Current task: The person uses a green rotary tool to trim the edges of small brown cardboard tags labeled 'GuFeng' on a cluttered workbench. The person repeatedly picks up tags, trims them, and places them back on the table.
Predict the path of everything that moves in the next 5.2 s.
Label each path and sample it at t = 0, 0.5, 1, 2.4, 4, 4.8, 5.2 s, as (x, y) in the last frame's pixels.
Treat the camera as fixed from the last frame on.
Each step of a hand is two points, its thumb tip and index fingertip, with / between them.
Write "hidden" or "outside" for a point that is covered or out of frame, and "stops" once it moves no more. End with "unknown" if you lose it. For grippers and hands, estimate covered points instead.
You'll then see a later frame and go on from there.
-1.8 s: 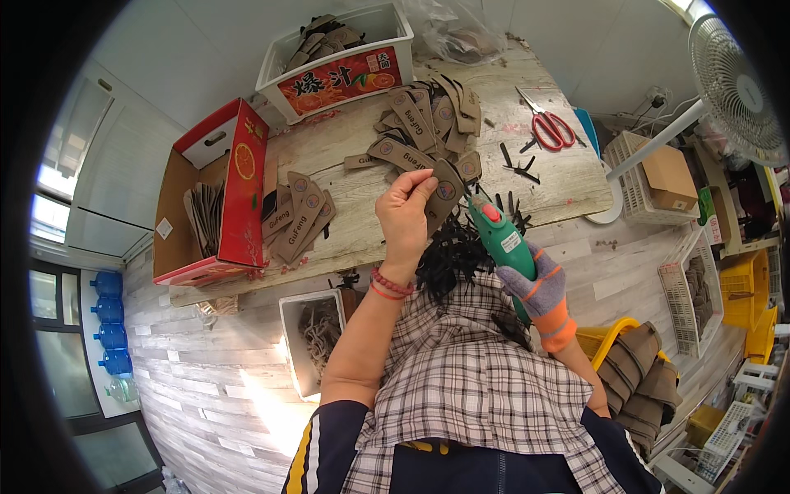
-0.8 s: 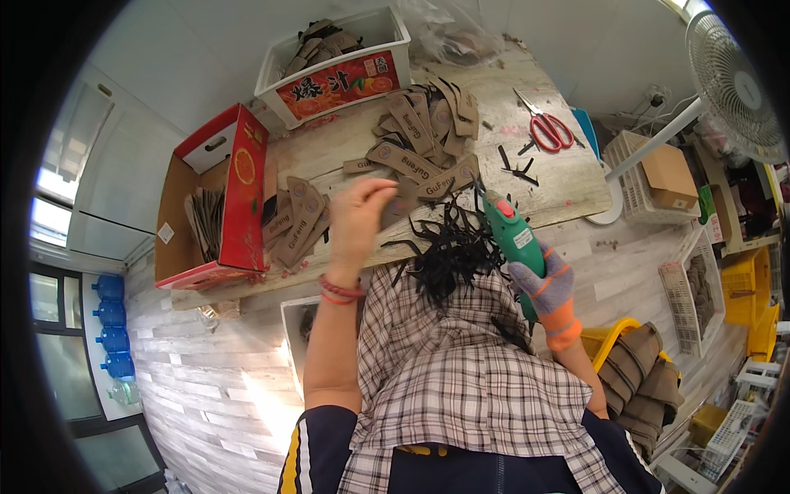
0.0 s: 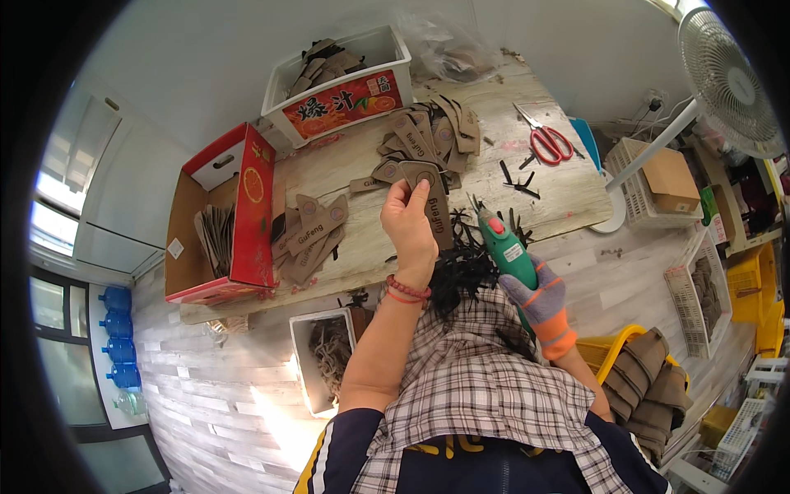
brown GuFeng tag: (432, 201) (455, 220) (453, 234) (314, 231) stops
brown GuFeng tag: hidden (402, 183) (402, 183) (402, 183) (459, 232) (439, 247) (435, 258)
left hand: (422, 181)/(422, 177) (442, 199)/(440, 199) (447, 210)/(452, 206) (389, 182)/(365, 168) (445, 204)/(447, 200) (449, 224)/(451, 221) (455, 237)/(453, 235)

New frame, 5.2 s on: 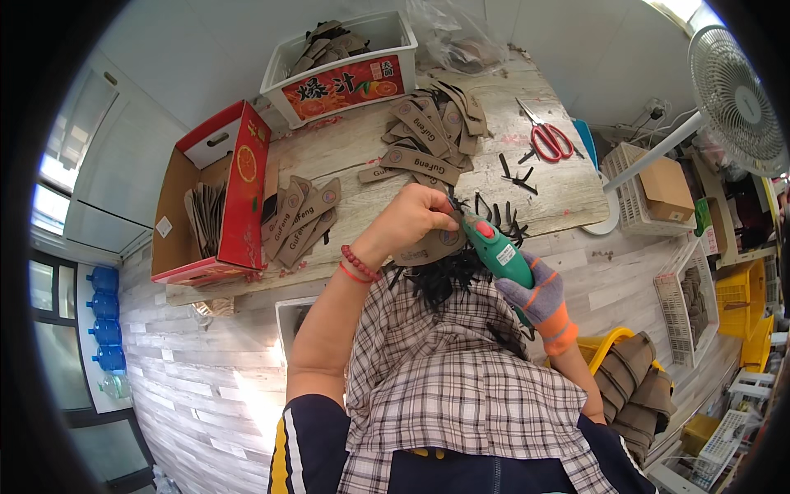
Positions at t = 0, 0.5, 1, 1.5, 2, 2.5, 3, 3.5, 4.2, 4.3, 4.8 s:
brown GuFeng tag: (432, 246) (397, 166) (401, 188) (400, 189) (409, 193) (287, 210) stops
brown GuFeng tag: (421, 163) (421, 163) (421, 163) (421, 163) (421, 163) (421, 163) (425, 166) (428, 199) (455, 224) (455, 225) (435, 223)
left hand: (452, 226)/(451, 224) (385, 194)/(387, 194) (426, 209)/(429, 210) (430, 210)/(434, 210) (437, 212)/(439, 211) (345, 180)/(349, 180) (405, 165)/(388, 160) (403, 176)/(404, 171) (439, 200)/(442, 198) stops

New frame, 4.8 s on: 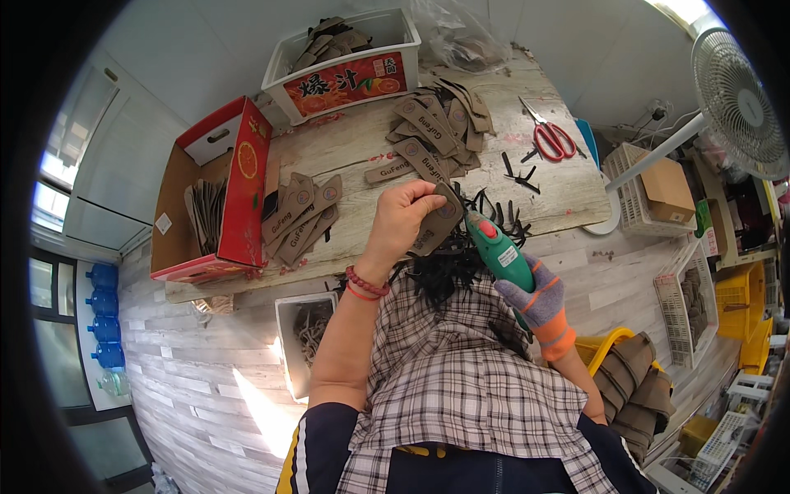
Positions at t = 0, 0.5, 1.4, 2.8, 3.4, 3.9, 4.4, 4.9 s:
green rotary cutting tool: (500, 254) (497, 254) (509, 252) (510, 243) (506, 246) (509, 243) (514, 248) (522, 252)
brown GuFeng tag: (438, 221) (439, 243) (299, 212) (299, 212) (299, 212) (299, 212) hidden hidden
brown GuFeng tag: (422, 162) (422, 162) (441, 163) (461, 226) (456, 208) (440, 218) (304, 214) (304, 214)
left hand: (440, 200)/(447, 198) (443, 226)/(444, 223) (422, 152)/(410, 148) (451, 199)/(452, 196) (447, 197)/(449, 188) (423, 203)/(426, 198) (420, 123)/(395, 123) (423, 135)/(416, 132)
right hand: (497, 286)/(508, 257) (493, 285)/(505, 255) (504, 277)/(516, 256) (502, 271)/(514, 250) (501, 275)/(512, 252) (503, 273)/(514, 249) (508, 276)/(518, 258) (513, 275)/(524, 260)

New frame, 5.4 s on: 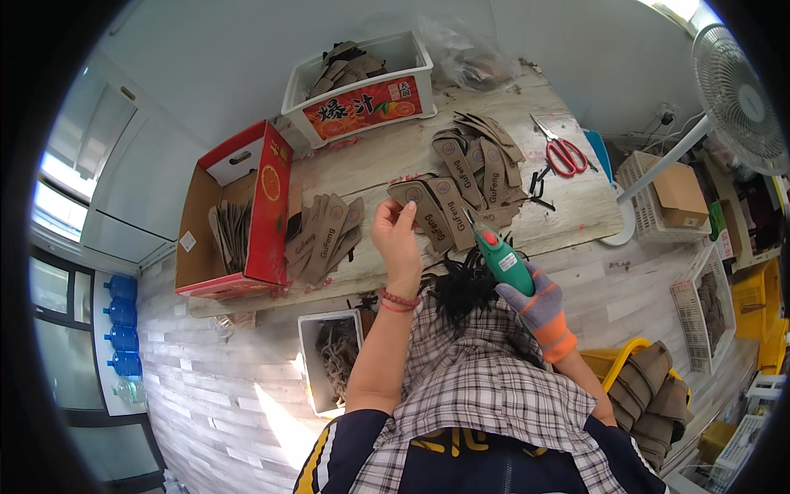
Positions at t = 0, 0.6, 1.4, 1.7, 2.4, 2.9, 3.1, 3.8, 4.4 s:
green rotary cutting tool: (504, 263) (509, 269) (508, 272) (510, 270) (556, 274) (545, 285) (547, 287) (551, 282) (553, 281)
brown GuFeng tag: (426, 212) (464, 235) (453, 237) (458, 249) (316, 234) stops
bunch of black trimming scraps: (463, 289) (463, 289) (463, 289) (463, 289) (475, 288) (455, 286) (441, 295) (333, 351) (336, 348)
left hand: (408, 201)/(409, 203) (449, 220)/(448, 218) (441, 224)/(447, 217) (452, 236)/(455, 231) (489, 323)/(524, 286) (463, 308)/(471, 282) (452, 309)/(455, 304) (329, 352)/(315, 342) (488, 211)/(474, 178)
right hand: (500, 289)/(513, 267) (504, 298)/(519, 270) (505, 302)/(518, 273) (507, 299)/(518, 272) (551, 300)/(559, 284) (541, 308)/(549, 290) (541, 310)/(549, 292) (551, 305)/(554, 295) (553, 304)/(556, 292)

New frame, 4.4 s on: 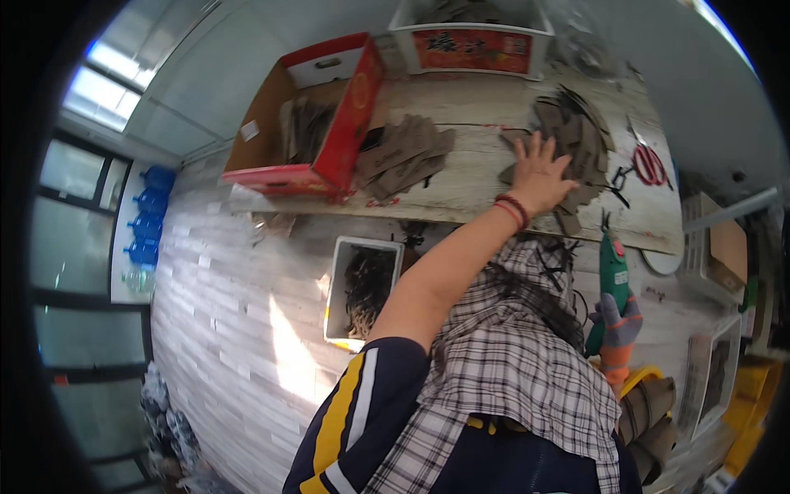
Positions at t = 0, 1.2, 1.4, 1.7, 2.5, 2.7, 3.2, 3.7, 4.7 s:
green rotary cutting tool: (614, 274) (580, 247) (577, 240) (586, 245) (589, 245) (589, 246) (593, 244) (598, 251) (574, 248)
brown GuFeng tag: hidden (514, 159) (541, 172) (558, 189) (551, 194) (552, 188) (556, 205) (418, 171) (418, 171)
brown GuFeng tag: hidden hidden hidden (494, 182) (494, 182) (494, 182) (494, 182) (494, 182) (542, 186)
left hand: (572, 185)/(567, 149) (502, 138)/(504, 141) (526, 147)/(525, 149) (543, 162)/(540, 164) (547, 177)/(549, 173) (543, 175)/(548, 170) (553, 192)/(557, 191) (470, 161)/(458, 142) (526, 161)/(526, 164)
right hand: (607, 295)/(611, 286) (569, 271)/(586, 254) (566, 266)/(584, 248) (573, 269)/(590, 252) (579, 271)/(593, 253) (578, 273)/(591, 254) (581, 272)/(598, 251) (588, 275)/(598, 259) (562, 275)/(583, 252)

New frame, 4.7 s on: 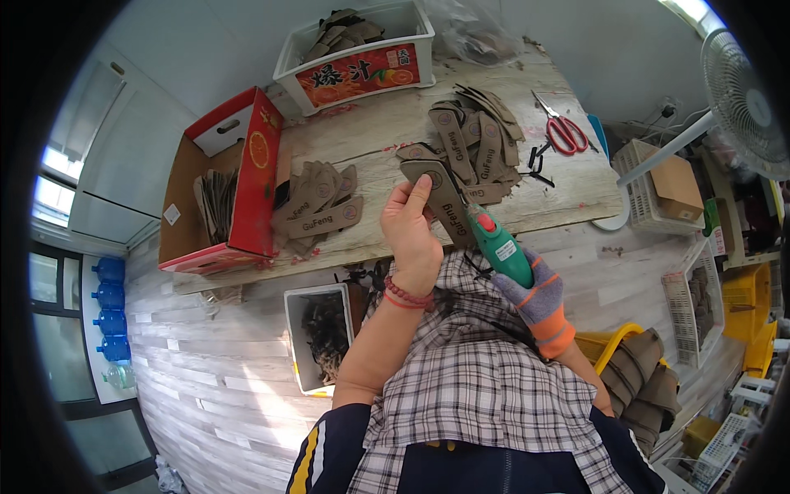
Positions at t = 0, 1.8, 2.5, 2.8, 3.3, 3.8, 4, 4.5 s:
green rotary cutting tool: (500, 248) (510, 245) (519, 244) (514, 241) (502, 241) (513, 240) (515, 240) (511, 248)
brown GuFeng tag: (444, 200) (454, 218) (303, 202) stops
brown GuFeng tag: (420, 153) (420, 153) (420, 153) (437, 159) (455, 174) (478, 197) (480, 210) (475, 202)
left hand: (423, 179)/(424, 182) (452, 206)/(454, 203) (418, 165)/(395, 143) (417, 152)/(399, 143) (429, 167)/(430, 165) (453, 185)/(456, 181) (456, 191)/(460, 186) (449, 186)/(451, 181)
right hand: (494, 279)/(511, 248) (503, 277)/(518, 248) (513, 273)/(523, 251) (510, 268)/(523, 246) (497, 270)/(513, 243) (506, 269)/(521, 247) (511, 267)/(521, 245) (505, 277)/(518, 250)

